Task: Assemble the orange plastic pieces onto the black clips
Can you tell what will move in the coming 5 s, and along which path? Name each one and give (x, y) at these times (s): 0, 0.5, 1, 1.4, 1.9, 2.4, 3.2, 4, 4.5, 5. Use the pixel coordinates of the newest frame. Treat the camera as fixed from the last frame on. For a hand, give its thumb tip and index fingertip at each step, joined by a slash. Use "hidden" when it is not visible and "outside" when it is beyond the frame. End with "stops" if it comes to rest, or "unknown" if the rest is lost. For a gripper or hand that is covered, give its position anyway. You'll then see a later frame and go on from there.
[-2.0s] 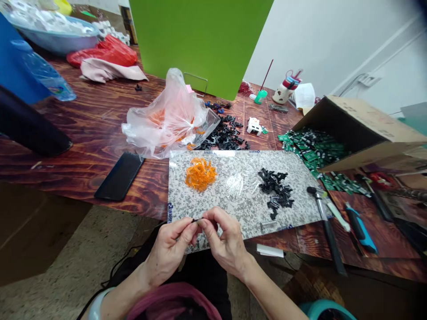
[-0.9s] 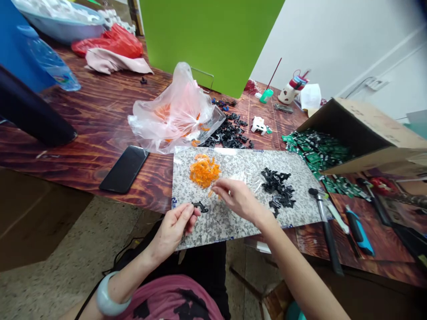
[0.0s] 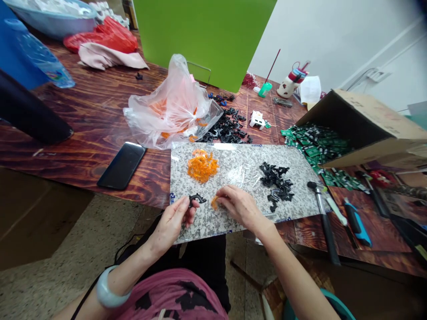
black plastic clip: (197, 198) (198, 202) (198, 203) (201, 208) (203, 213) (202, 216) (207, 219) (198, 226) (185, 246) (183, 247)
orange plastic piece: (215, 203) (200, 205) (199, 205) (202, 210) (202, 216) (201, 220) (205, 222) (200, 226) (187, 246) (185, 244)
small black-handled hammer: (324, 220) (324, 220) (324, 220) (324, 220) (324, 220) (324, 220) (324, 220) (324, 220) (326, 209) (221, 260)
left hand: (192, 198)/(199, 207) (195, 206)/(199, 220) (198, 212)/(200, 222) (198, 216)/(202, 225) (198, 222)/(203, 229) (199, 225)/(202, 233) (200, 227)/(205, 232) (192, 233)/(195, 231) (185, 251)/(189, 256) (182, 250)/(188, 255)
right hand: (218, 199)/(217, 200) (208, 205)/(204, 202) (207, 208)/(203, 205) (205, 213)/(205, 204) (207, 217)/(203, 215) (208, 221)/(204, 220) (207, 225)/(206, 224) (275, 199)/(271, 195) (319, 205)/(321, 212) (222, 271)/(217, 272)

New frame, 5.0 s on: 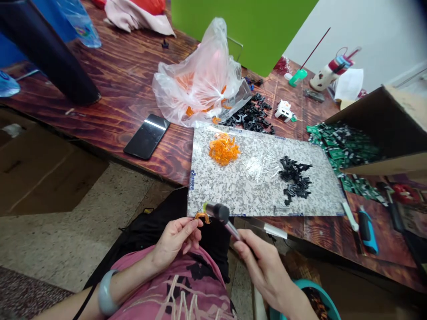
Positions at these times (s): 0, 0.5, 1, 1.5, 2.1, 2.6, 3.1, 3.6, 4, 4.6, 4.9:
black plastic clip: (201, 219) (201, 218) (201, 217) (210, 222) (226, 221) (289, 260) hidden hidden hidden hidden hidden
orange plastic piece: (203, 217) (203, 216) (203, 215) (210, 226) (228, 224) (287, 258) hidden hidden hidden hidden hidden
small black-handled hammer: (237, 236) (228, 243) (236, 241) (335, 201) (340, 209) stops
left hand: (201, 221)/(204, 227) (200, 221)/(201, 232) (200, 220)/(203, 227) (205, 230)/(213, 228) (218, 228)/(229, 226) (233, 247)/(242, 234) (227, 240)/(234, 234) (229, 227)/(237, 228) (226, 215)/(234, 220) (223, 209)/(228, 212) (223, 209)/(228, 211)
right hand: (239, 244)/(233, 245) (232, 252)/(225, 250) (238, 248)/(232, 251) (330, 204)/(333, 203) (288, 210)/(288, 197) (290, 261)/(286, 259) (329, 296)/(334, 297) (284, 175)/(280, 171) (244, 145)/(241, 145) (290, 152)/(287, 153) (284, 153)/(284, 156)

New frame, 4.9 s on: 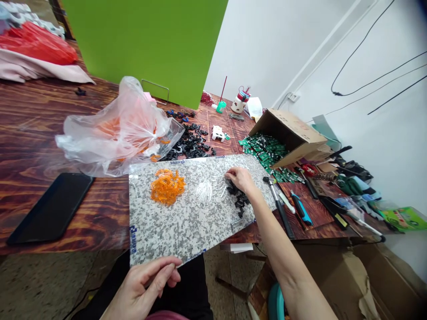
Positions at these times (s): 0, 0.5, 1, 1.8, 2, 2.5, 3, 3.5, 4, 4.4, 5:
black plastic clip: (228, 180) (187, 224) (171, 241) (164, 236) (166, 235) (169, 235) (170, 237) (170, 238) (167, 251) (167, 260) (168, 252)
small white pin: hidden hidden hidden (207, 196) (180, 228) (164, 243) (168, 250) (168, 248) (172, 253) (178, 256) (177, 250)
left hand: (173, 267)/(182, 264) (177, 238)/(188, 232) (169, 245)/(179, 248) (161, 242)/(173, 238) (162, 240)/(172, 248) (162, 243)/(168, 263) (167, 246)/(172, 263) (165, 247)/(174, 256) (168, 257)/(164, 281) (167, 263)/(160, 293) (166, 252)/(174, 258)
right hand: (225, 174)/(227, 176) (200, 215)/(194, 215) (199, 194)/(200, 197) (205, 198)/(203, 198) (187, 230)/(181, 230) (175, 251)/(170, 257) (176, 253)/(171, 260) (174, 250)/(178, 256) (176, 254)/(179, 253) (171, 273)/(184, 259) (176, 260)/(181, 246)

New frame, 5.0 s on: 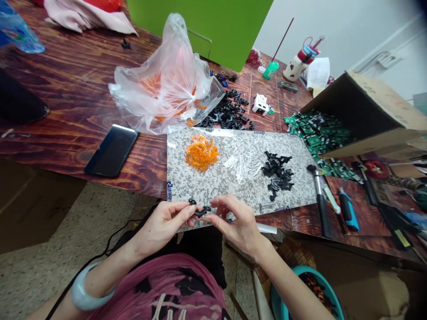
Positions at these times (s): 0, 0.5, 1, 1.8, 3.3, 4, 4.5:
black plastic clip: (199, 209) (203, 199) (209, 203) (200, 200) (199, 195) stops
small white pin: (207, 210) (205, 206) (212, 201) hidden hidden hidden hidden
orange plastic piece: hidden hidden hidden hidden (214, 191) (200, 197) (200, 199)
left hand: (197, 209)/(203, 216) (197, 205)/(203, 204) (205, 208)/(211, 211) (198, 204)/(200, 218) (191, 195)/(198, 205) (197, 205)/(201, 211) (198, 206)/(201, 212)
right hand: (207, 218)/(211, 208) (209, 210)/(208, 208) (217, 201)/(213, 200) (208, 195)/(205, 199) (217, 185)/(215, 187) (209, 201)/(207, 199) (209, 203)/(207, 202)

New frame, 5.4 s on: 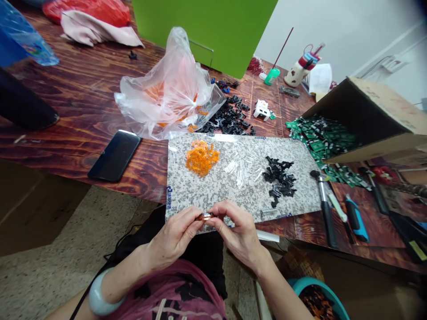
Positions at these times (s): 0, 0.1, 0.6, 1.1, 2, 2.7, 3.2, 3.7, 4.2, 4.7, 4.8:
black plastic clip: (207, 215) (209, 215) (279, 259) hidden hidden hidden hidden hidden hidden hidden hidden
orange plastic piece: (205, 218) (206, 217) (275, 256) hidden hidden hidden hidden hidden hidden hidden hidden
black plastic clip: hidden hidden hidden hidden (270, 174) (276, 166) (207, 211) (203, 205) (204, 203) (201, 200) (201, 199)
small white pin: hidden hidden hidden hidden hidden hidden hidden hidden (254, 174) (244, 186) (224, 199)
right hand: (211, 219)/(210, 219) (212, 221)/(210, 219) (280, 260)/(279, 259) (343, 319)/outside (268, 177)/(270, 176) (279, 165)/(276, 164) (202, 219)/(206, 209) (222, 190)/(222, 188) (254, 174)/(259, 179) (246, 189)/(242, 192) (230, 200)/(227, 202)

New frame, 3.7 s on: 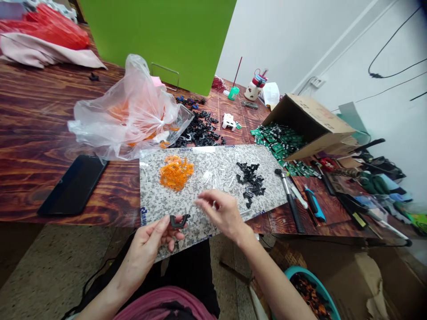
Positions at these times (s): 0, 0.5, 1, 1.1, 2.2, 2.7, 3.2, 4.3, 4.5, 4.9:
black plastic clip: (179, 221) (180, 220) (177, 216) (177, 216) (180, 217) (180, 217) (178, 219) (181, 232) stops
small white pin: hidden (229, 182) (216, 195) (199, 211) (175, 222) (176, 226) (179, 228) (192, 230) (194, 228) (187, 228)
left hand: (173, 217)/(184, 224) (171, 214)/(184, 221) (172, 217)/(184, 214) (173, 218)/(185, 214) (174, 223)/(181, 234) (176, 223)/(182, 238) (175, 225)/(178, 240) (180, 232)/(185, 245) (179, 229)/(188, 231) (179, 229)/(185, 239)
right hand: (196, 202)/(198, 200) (229, 181)/(234, 185) (218, 198)/(216, 201) (205, 211)/(202, 214) (181, 231)/(182, 238) (179, 231)/(179, 238) (182, 230)/(184, 227) (189, 238)/(199, 227) (190, 238)/(196, 223) (190, 234)/(188, 228)

